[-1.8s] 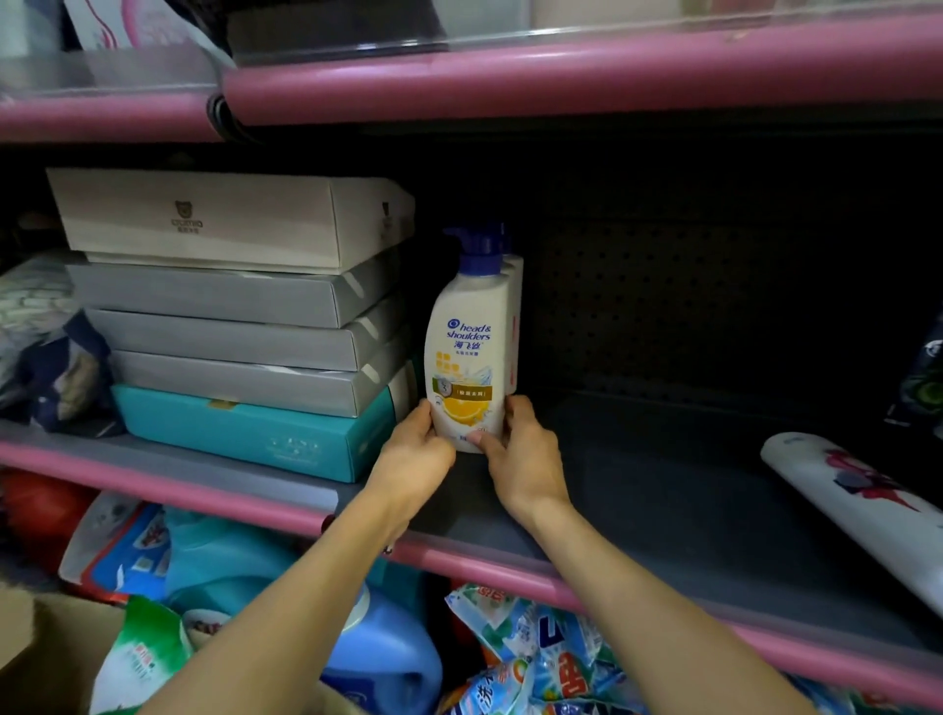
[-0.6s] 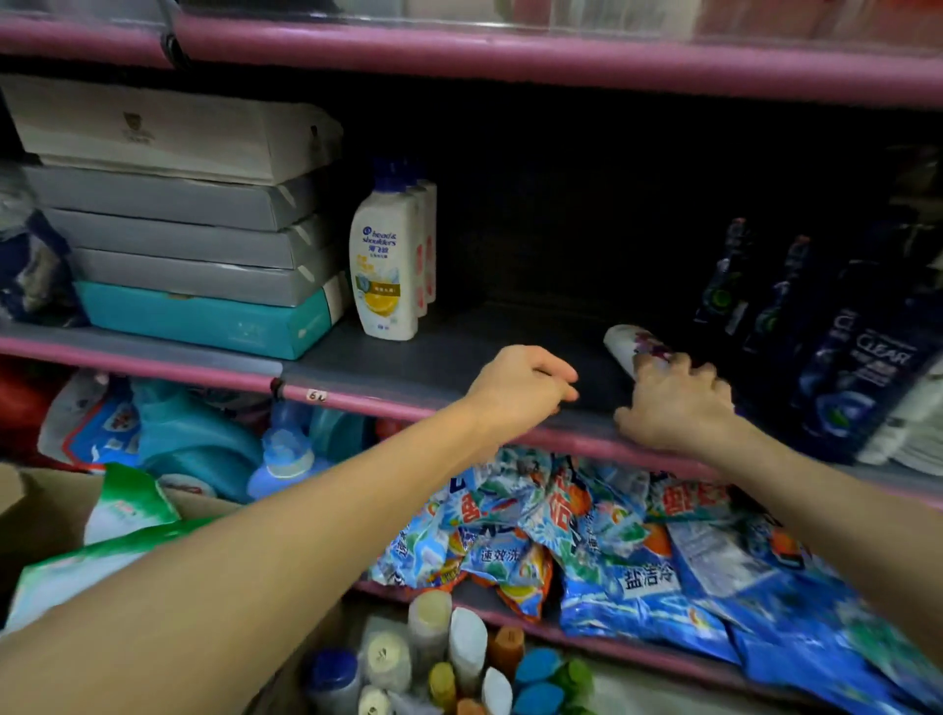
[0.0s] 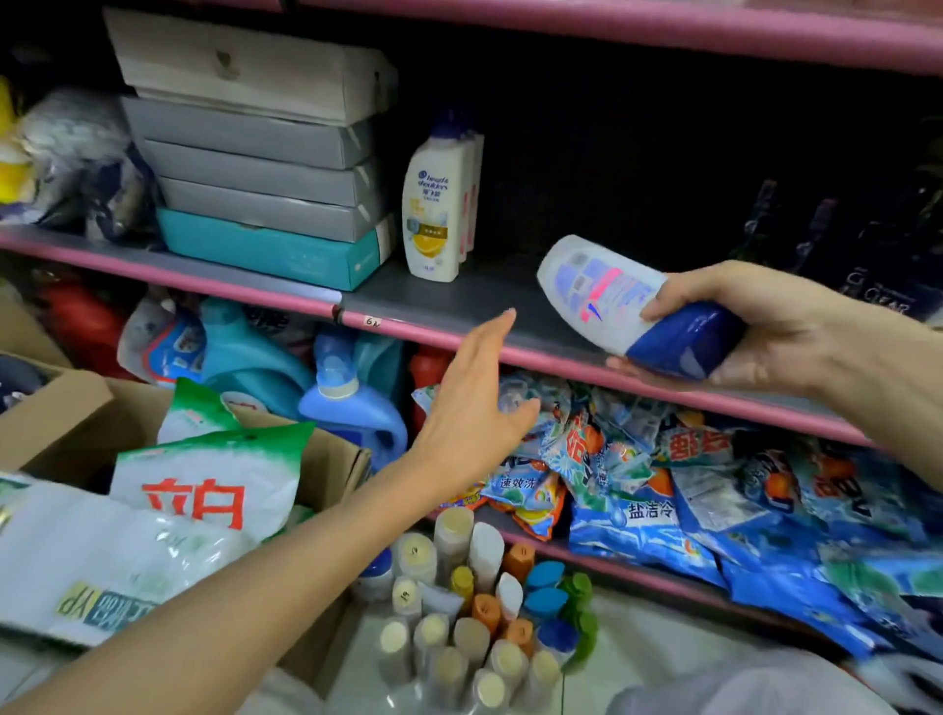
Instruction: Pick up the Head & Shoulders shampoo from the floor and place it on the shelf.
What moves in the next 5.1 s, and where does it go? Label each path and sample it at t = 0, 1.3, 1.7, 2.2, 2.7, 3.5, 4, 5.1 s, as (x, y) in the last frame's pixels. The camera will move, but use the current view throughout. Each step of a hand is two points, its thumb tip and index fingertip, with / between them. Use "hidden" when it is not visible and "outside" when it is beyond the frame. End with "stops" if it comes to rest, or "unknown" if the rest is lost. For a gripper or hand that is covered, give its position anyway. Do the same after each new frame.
Head & Shoulders bottle with blue cap and pink label: (637, 307) (480, 523) (478, 530) (487, 465) (442, 216) (423, 217) (424, 214) (411, 214)
left hand: (534, 398)/(514, 309) (498, 561)/(501, 536) (495, 563)/(500, 541) (512, 477)/(512, 466) (423, 271)/(415, 236) (411, 269)/(416, 246) (414, 264)/(419, 256) (403, 313)/(416, 302)
right hand: (637, 329)/(606, 304) (560, 409)/(522, 424) (542, 421)/(520, 432) (492, 436)/(487, 419) (430, 211)/(446, 191) (419, 276)/(431, 266) (418, 271)/(431, 266) (432, 308)/(426, 289)

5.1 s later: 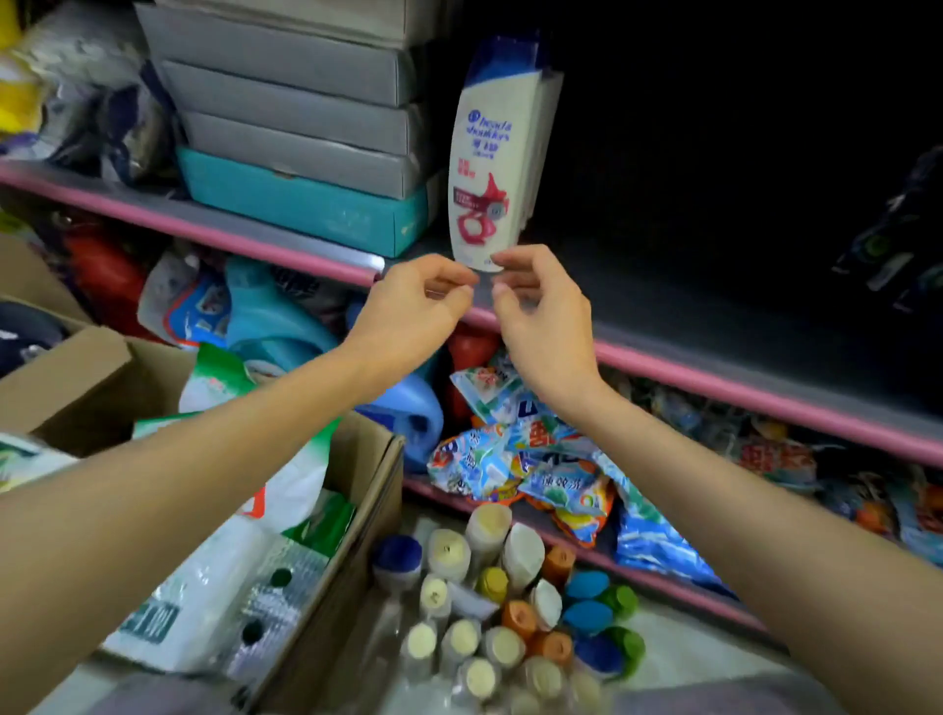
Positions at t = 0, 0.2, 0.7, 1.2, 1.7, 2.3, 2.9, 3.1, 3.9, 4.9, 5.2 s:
Head & Shoulders bottle with blue cap and pink label: (396, 568) (396, 568) (406, 566) (415, 567) (403, 570) (409, 422) (411, 395) (441, 434) (459, 479) (488, 153) (481, 178)
white Pantene bottle with teal label: (458, 649) (458, 649) (458, 649) (444, 650) (459, 635) (670, 386) (743, 334) (731, 310) stops
left hand: (463, 291)/(480, 279) (459, 432)/(469, 423) (402, 587)/(406, 538) (389, 574)/(410, 538) (390, 579)/(387, 539) (350, 359)/(310, 383) (350, 332)/(327, 362) (390, 340)/(375, 353) (453, 363)/(433, 300) (460, 193)/(475, 161) (448, 213)/(464, 181)
right hand: (501, 288)/(494, 263) (485, 432)/(476, 409) (468, 642)/(462, 606) (454, 658)/(439, 607) (472, 619)/(477, 588) (782, 371)/(781, 378) (751, 309)/(701, 345) (491, 444)/(522, 380) (399, 499)/(418, 467) (462, 190)/(485, 161) (456, 216)/(483, 191)

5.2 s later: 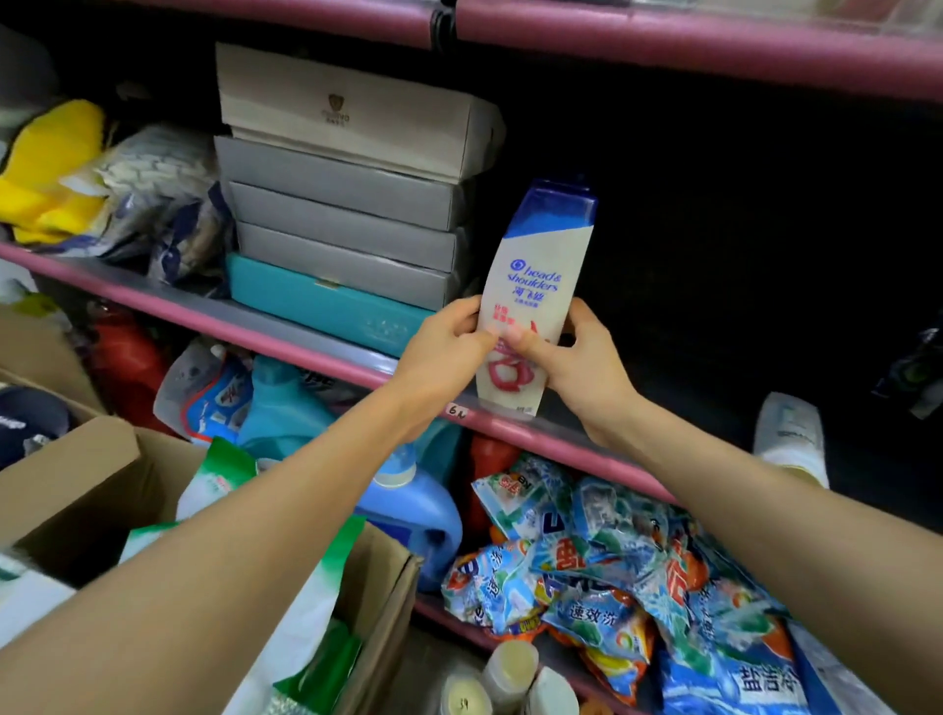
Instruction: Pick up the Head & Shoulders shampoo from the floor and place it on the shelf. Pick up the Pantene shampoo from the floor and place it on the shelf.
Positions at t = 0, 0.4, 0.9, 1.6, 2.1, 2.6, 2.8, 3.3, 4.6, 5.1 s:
white Pantene bottle with teal label: (791, 439) (791, 439) (791, 439) (791, 439) (791, 439) (791, 439) (791, 439) (824, 455) outside outside
left hand: (497, 331)/(514, 301) (493, 355)/(514, 328) (487, 360)/(521, 333) (482, 369)/(511, 336) (485, 368)/(515, 337) (489, 368)/(504, 343) (498, 388)/(510, 358) (648, 462)/(678, 437) outside outside
right hand: (504, 333)/(529, 308) (499, 371)/(521, 353) (498, 369)/(520, 353) (498, 376)/(521, 360) (500, 373)/(522, 355) (510, 370)/(532, 361) (566, 401)/(579, 371) (737, 494)/(745, 445) (843, 475)/(692, 503) (798, 446)/(679, 490)

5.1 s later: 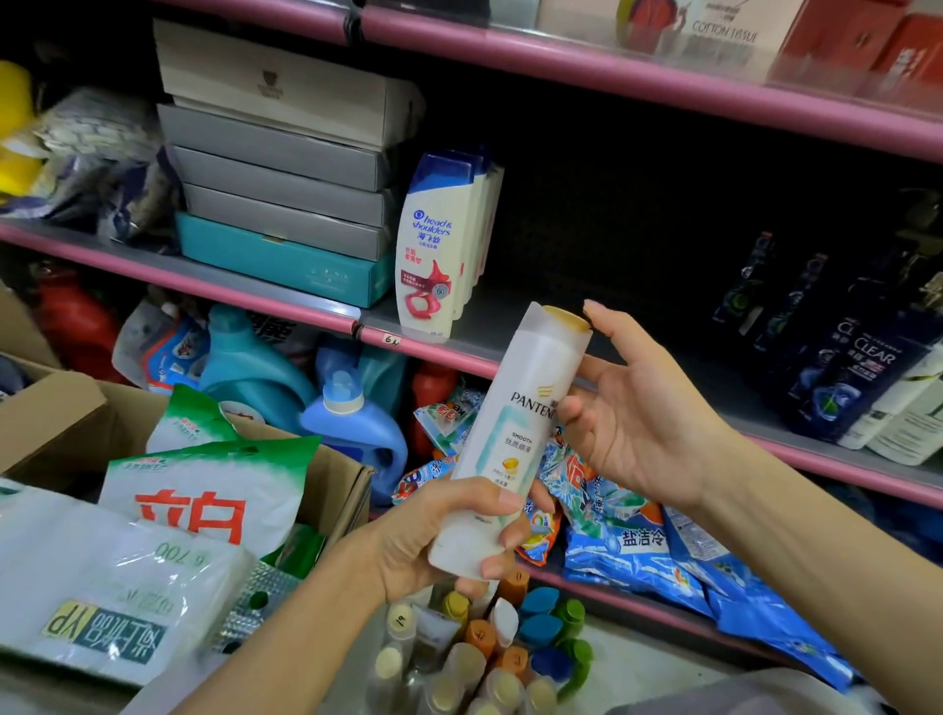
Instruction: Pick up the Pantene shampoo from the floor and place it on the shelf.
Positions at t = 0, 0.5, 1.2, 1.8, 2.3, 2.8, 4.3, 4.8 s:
white Pantene bottle with teal label: (511, 439) (498, 420) (506, 262) (497, 273) stops
white Pantene bottle with yellow label: (383, 680) (383, 680) (383, 680) (383, 680) (383, 680) (383, 680) (391, 681) (419, 523)
white Pantene bottle with teal label: (441, 696) (441, 696) (441, 696) (441, 696) (441, 696) (441, 696) (429, 680) (544, 503)
left hand: (523, 511)/(555, 508) (514, 468)/(540, 481) (494, 359)/(462, 309) (476, 364)/(461, 314) (469, 361)/(461, 312) (441, 451)/(453, 439) (389, 661)/(378, 641) (396, 471)/(383, 477)
right hand: (570, 314)/(518, 354) (494, 380)/(475, 401) (487, 266)/(495, 254) (480, 322)/(483, 303) (479, 323)/(482, 303) (496, 427)/(492, 401) (430, 680)/(431, 637) (592, 483)/(609, 488)

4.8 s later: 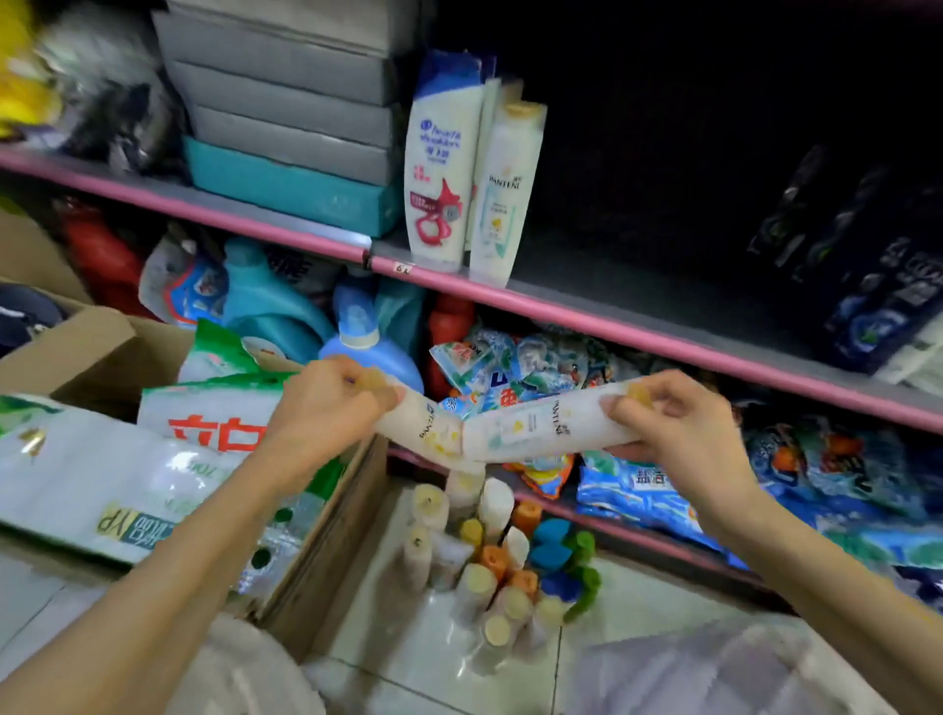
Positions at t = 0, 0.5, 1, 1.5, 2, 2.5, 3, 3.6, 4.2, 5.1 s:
white Pantene bottle with yellow label: (420, 425) (474, 381) (465, 382) (432, 376) (526, 275) (551, 164) (528, 99) stops
white Pantene bottle with teal label: (553, 423) (688, 306) (689, 285) (689, 285) (689, 285) (689, 285) (689, 285) (689, 285) (689, 285) (689, 267)
left hand: (404, 387)/(391, 393) (443, 346)/(432, 346) (463, 321)/(462, 300) (474, 332)/(462, 275) (531, 265)/(509, 206) (515, 254)/(469, 217) (505, 265)/(471, 229) (505, 262)/(467, 228) (506, 264)/(467, 229) (506, 311)/(514, 299)
right hand: (602, 401)/(619, 406) (730, 299)/(719, 313) (453, 450)/(477, 405) (425, 423)/(443, 401) (531, 359)/(536, 325) (535, 210)/(550, 198) (501, 240)/(502, 214) (501, 238)/(505, 219) (498, 248)/(503, 223) (686, 294)/(704, 271)

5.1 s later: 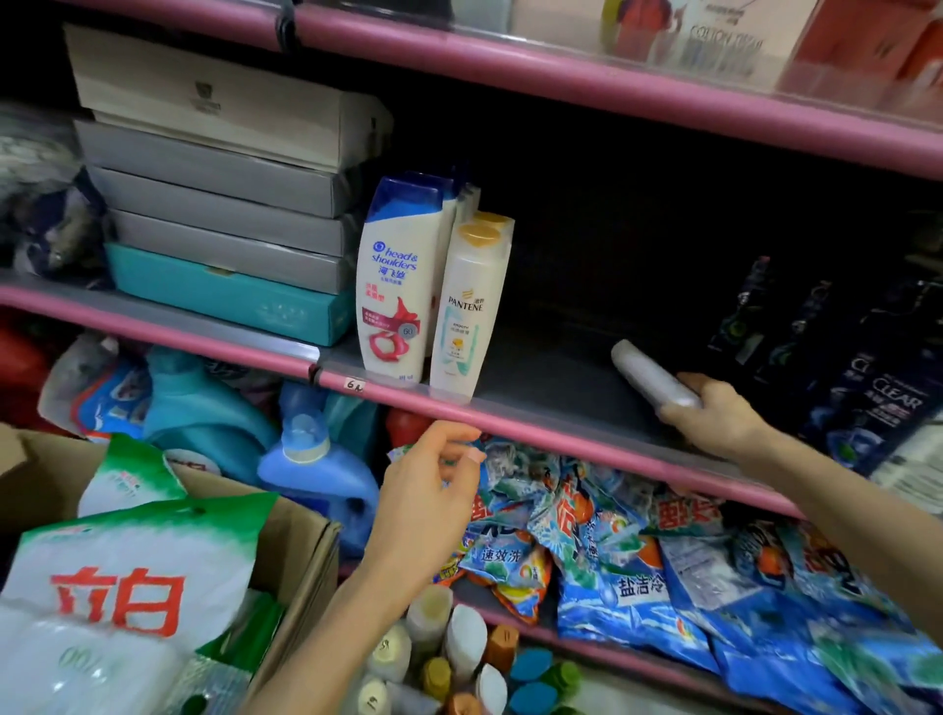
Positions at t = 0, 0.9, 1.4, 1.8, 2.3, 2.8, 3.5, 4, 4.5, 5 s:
white Pantene bottle with teal label: (659, 382) (505, 489) (498, 507) (502, 491) (568, 369) (551, 322) (525, 279) (506, 227) (504, 224) (501, 219)
left hand: (471, 451)/(480, 436) (532, 544)/(516, 508) (534, 557)/(520, 520) (550, 539)/(544, 510) (573, 473)/(551, 438) (472, 394)/(435, 344) (469, 405)/(424, 350) (464, 410)/(427, 347) stops
right hand: (659, 410)/(673, 382) (561, 368)/(483, 435) (531, 368)/(495, 433) (526, 353)/(490, 415) (551, 354)/(559, 361) (528, 311)/(550, 301) (487, 342)/(501, 324) (475, 345)/(476, 325) stops

